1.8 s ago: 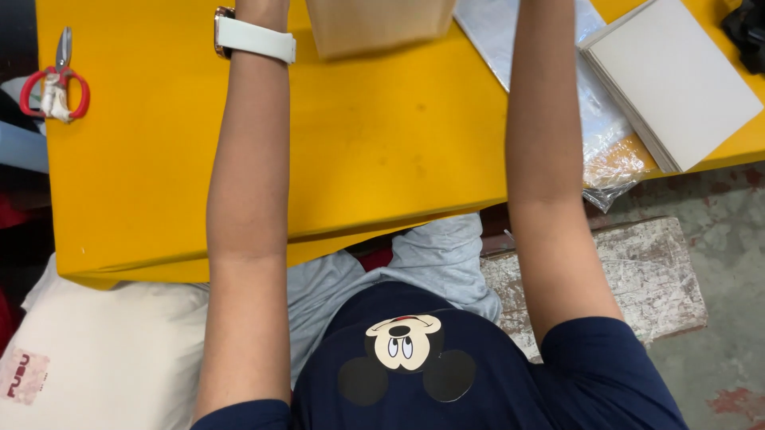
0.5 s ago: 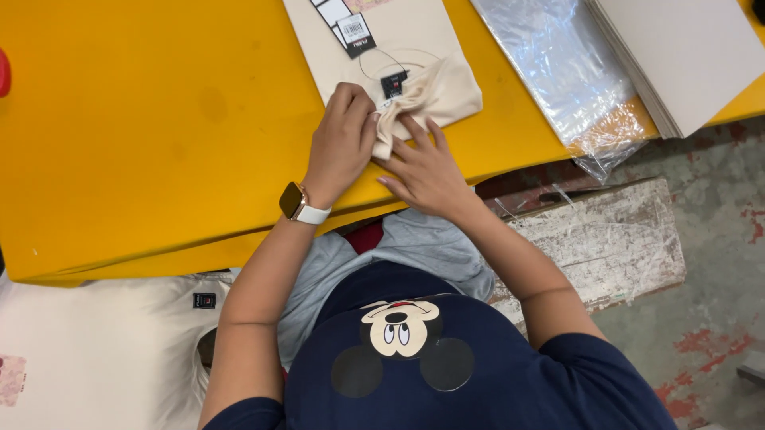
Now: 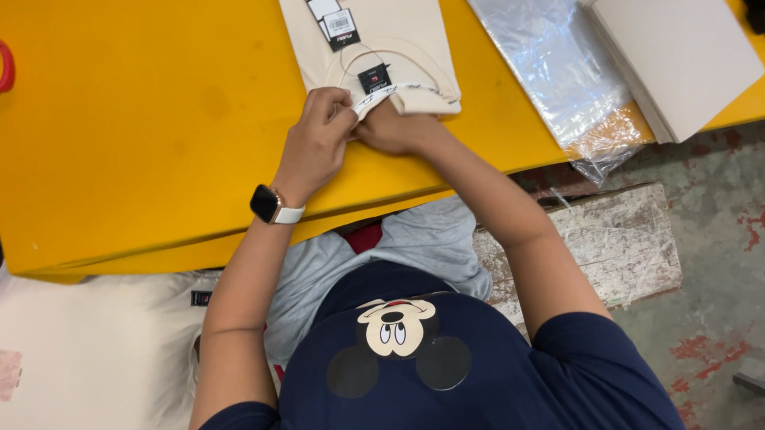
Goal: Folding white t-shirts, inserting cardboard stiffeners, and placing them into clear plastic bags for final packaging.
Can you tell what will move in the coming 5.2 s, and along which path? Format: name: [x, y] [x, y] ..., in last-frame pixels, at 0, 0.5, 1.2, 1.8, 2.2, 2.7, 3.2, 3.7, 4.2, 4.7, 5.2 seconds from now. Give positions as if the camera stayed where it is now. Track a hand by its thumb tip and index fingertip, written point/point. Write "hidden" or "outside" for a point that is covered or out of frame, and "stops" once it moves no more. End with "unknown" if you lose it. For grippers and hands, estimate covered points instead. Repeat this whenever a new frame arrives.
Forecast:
cream FUBU t-shirt with tags: [368, 38] [359, 43] [358, 36] [361, 33] [363, 49] [366, 59] [374, 65] [374, 58] [373, 58] [367, 64] [352, 62]
left hand: [352, 122]/[349, 130] [362, 155]/[374, 143] [446, 123]/[417, 91] [451, 118]/[434, 97] [328, 154]/[304, 137] [364, 181]/[362, 152] [437, 127]/[441, 67] [435, 130]/[440, 72] [432, 131]/[440, 74] [421, 145]/[430, 88] [367, 177]/[387, 155]
right hand: [343, 126]/[341, 113] [442, 126]/[416, 117] [434, 85]/[434, 77] [456, 97]/[451, 91] [455, 124]/[467, 122] [464, 111]/[483, 111] [466, 78]/[468, 94] [476, 79]/[478, 85] [510, 49]/[505, 49] [479, 88]/[497, 52] [440, 124]/[447, 98]

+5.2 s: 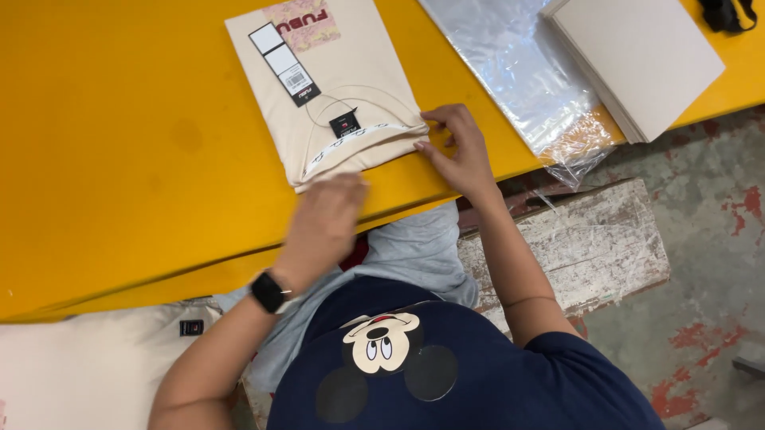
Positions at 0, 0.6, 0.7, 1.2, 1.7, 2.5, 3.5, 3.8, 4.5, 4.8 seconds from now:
cream FUBU t-shirt with tags: [327, 90] [331, 79] [330, 80] [333, 81] [334, 85] [336, 80] [388, 122] [392, 114] stops
left hand: [351, 199]/[369, 177] [423, 136]/[409, 135] [420, 149]/[409, 138] [318, 179]/[310, 179] [309, 186]/[314, 192] [336, 174]/[338, 153] [412, 95]/[423, 63] outside outside outside
right hand: [419, 142]/[424, 117] [426, 133]/[418, 130] [421, 136]/[419, 129] [339, 187]/[330, 170] [321, 160]/[328, 148] [350, 182]/[350, 161] [434, 138]/[455, 111] [440, 136]/[452, 114] stops

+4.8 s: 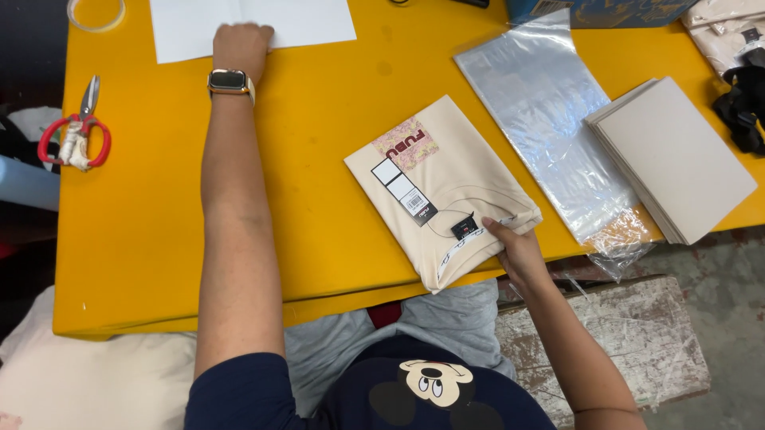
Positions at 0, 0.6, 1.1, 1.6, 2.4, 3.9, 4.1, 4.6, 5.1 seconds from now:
cream FUBU t-shirt with tags: [441, 191] [449, 193] [565, 174] [431, 188] [416, 195] [426, 196] [422, 195] [389, 229] [396, 230]
white paper sheet: [251, 14] [245, 18] [340, 160] [347, 169] [343, 173] [384, 177] [385, 176] [377, 184] [384, 188]
left hand: [259, 44]/[263, 38] [262, 24]/[269, 22] [350, 188]/[349, 157] [318, 161]/[326, 138] [288, 133]/[264, 128] [458, 256]/[442, 216] [441, 250]/[436, 223] [377, 224]/[371, 209] [353, 165]/[356, 157]
right hand: [484, 219]/[495, 198] [497, 222]/[506, 203] [598, 211]/[596, 174] [484, 190]/[480, 171] [471, 195]/[513, 158] [439, 209]/[444, 203] [509, 200]/[518, 197] [449, 252]/[431, 240] [436, 199]/[436, 207]

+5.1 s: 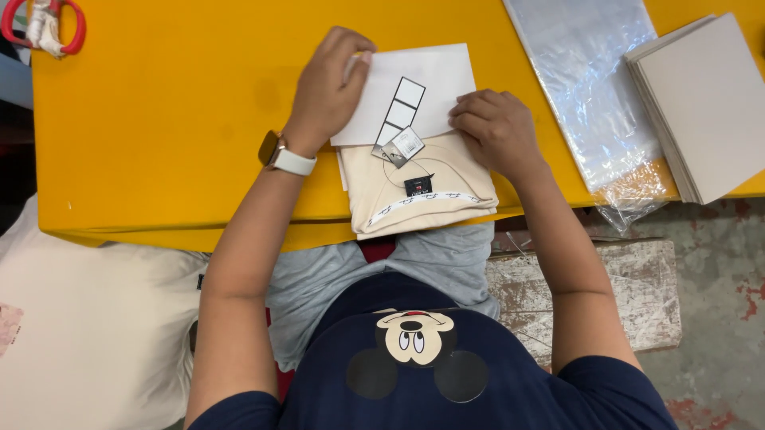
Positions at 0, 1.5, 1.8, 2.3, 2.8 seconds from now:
white paper sheet: [400, 96] [415, 105] stops
clear plastic bag: hidden [589, 70] [591, 66] outside outside
left hand: [369, 60]/[372, 53] [373, 106]/[353, 67] [366, 94]/[353, 54] outside [390, 14]/outside
right hand: [456, 116]/[454, 124] outside outside outside [411, 2]/outside

